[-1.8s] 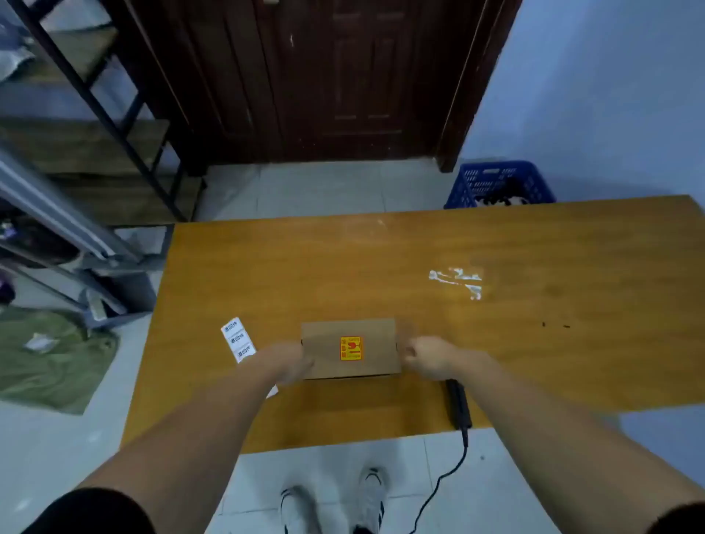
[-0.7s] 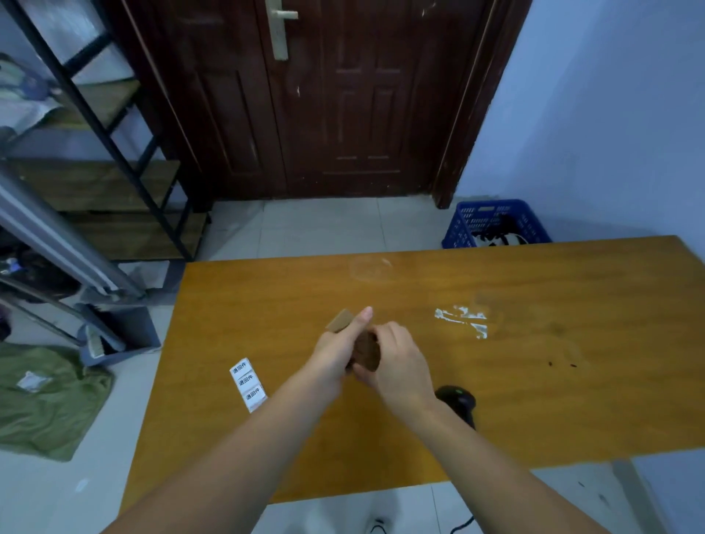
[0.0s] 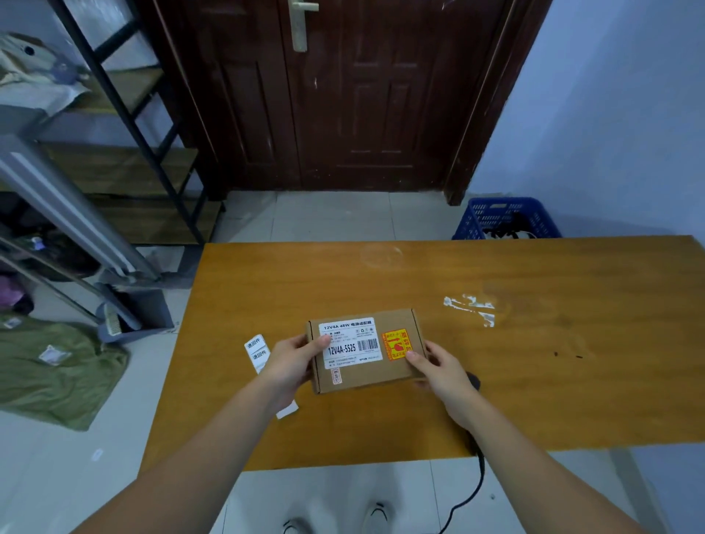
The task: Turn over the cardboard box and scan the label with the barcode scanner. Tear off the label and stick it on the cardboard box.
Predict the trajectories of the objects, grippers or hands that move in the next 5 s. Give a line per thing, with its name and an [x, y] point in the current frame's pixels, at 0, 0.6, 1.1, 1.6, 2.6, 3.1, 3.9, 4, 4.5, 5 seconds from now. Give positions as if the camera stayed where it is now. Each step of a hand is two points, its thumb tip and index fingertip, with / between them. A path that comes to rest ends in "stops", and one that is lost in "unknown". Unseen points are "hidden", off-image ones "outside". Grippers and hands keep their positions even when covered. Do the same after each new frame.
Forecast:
cardboard box: [366, 350] [372, 389] [369, 399] stops
black barcode scanner: [473, 402] [473, 402] [473, 402] [471, 402] [401, 419] [446, 405] [468, 399] stops
left hand: [329, 336]/[322, 340] [340, 392]/[317, 370] [337, 406]/[324, 390] [335, 416]/[312, 420] [333, 419]/[311, 420] [329, 419]/[311, 421] [324, 430]/[309, 436] [322, 432]/[308, 437] [281, 420]/[270, 418] [272, 394]/[262, 365]
right hand: [407, 353]/[413, 342] [408, 399]/[410, 391] [407, 406]/[409, 390] [457, 409]/[481, 395] [393, 429]/[401, 435] [435, 416]/[438, 417] [452, 398]/[463, 406] [450, 398]/[467, 403] [368, 374]/[374, 338] [276, 402]/[279, 387]

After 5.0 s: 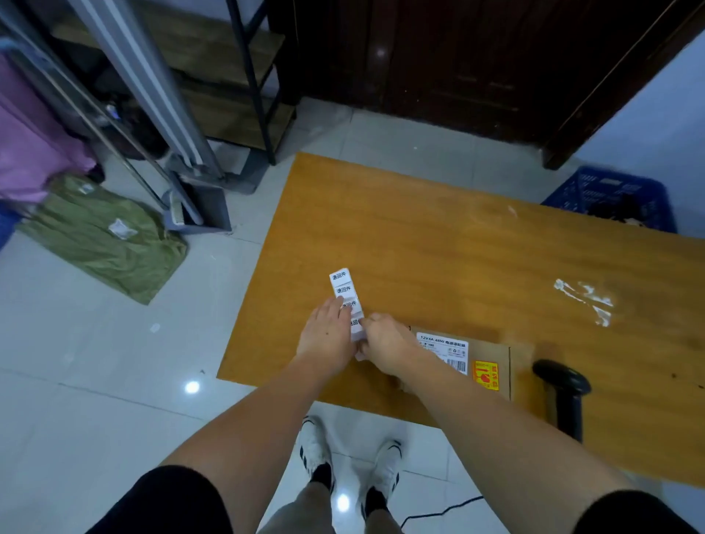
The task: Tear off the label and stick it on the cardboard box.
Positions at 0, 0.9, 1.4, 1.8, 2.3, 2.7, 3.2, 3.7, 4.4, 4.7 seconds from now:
small white sticker label: [357, 323] [362, 323] [437, 334] [488, 355] stops
left hand: [355, 335]/[347, 302] [342, 339]/[341, 299] [438, 334]/[421, 326] [485, 353]/[479, 358] [495, 347]/[480, 355] [492, 345]/[473, 348] [489, 343]/[470, 347] [490, 340]/[469, 347] [482, 351]/[469, 346] [442, 348]/[426, 335]
right hand: [361, 345]/[363, 329] [373, 319]/[373, 320] [452, 335]/[450, 336] [503, 357]/[505, 359] [504, 351]/[510, 349] [502, 348]/[507, 345] [503, 345]/[506, 340] [505, 343]/[506, 335] [506, 354]/[503, 337] [509, 365]/[522, 354]

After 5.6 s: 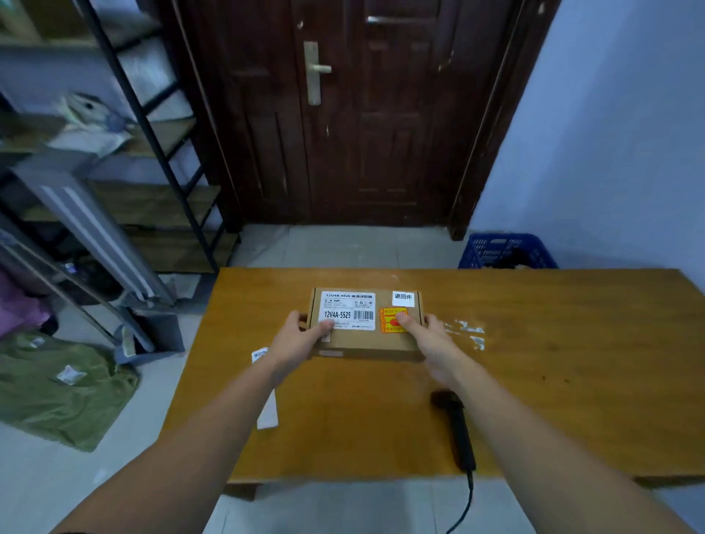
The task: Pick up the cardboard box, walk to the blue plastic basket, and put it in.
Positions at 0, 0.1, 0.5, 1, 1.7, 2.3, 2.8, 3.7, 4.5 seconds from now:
cardboard box: [366, 322] [364, 289] [350, 205] [110, 197] outside hidden outside hidden outside
small white sticker label: [403, 298] [402, 262] [393, 169] [197, 132] outside hidden hidden hidden outside
left hand: [334, 323]/[315, 324] [331, 274]/[313, 285] [298, 181]/[306, 192] [43, 162]/[69, 176] unknown
right hand: [393, 320]/[410, 320] [396, 280]/[404, 282] [391, 188]/[386, 193] [197, 153]/[202, 161] outside unknown

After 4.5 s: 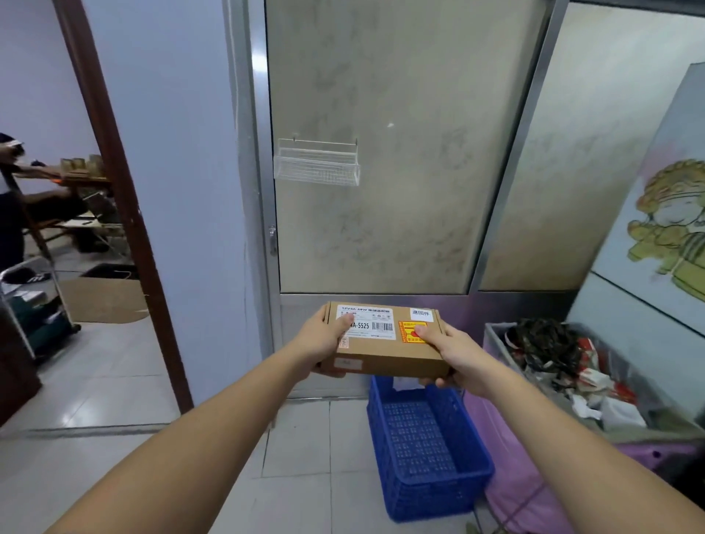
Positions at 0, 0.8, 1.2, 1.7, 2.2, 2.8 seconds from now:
cardboard box: [384, 337] [395, 291] [418, 287] [418, 323] [417, 383] [415, 407]
small white sticker label: [422, 315] [419, 280] [437, 276] [435, 316] [430, 376] [425, 399]
left hand: [352, 312]/[351, 315] [378, 274]/[378, 278] [403, 274]/[402, 287] [407, 312]/[404, 314] [402, 383]/[397, 380] [401, 407]/[396, 406]
right hand: [413, 329]/[415, 330] [413, 286]/[415, 288] [434, 280]/[436, 282] [434, 326]/[439, 326] [430, 385]/[435, 385] [424, 410]/[430, 410]

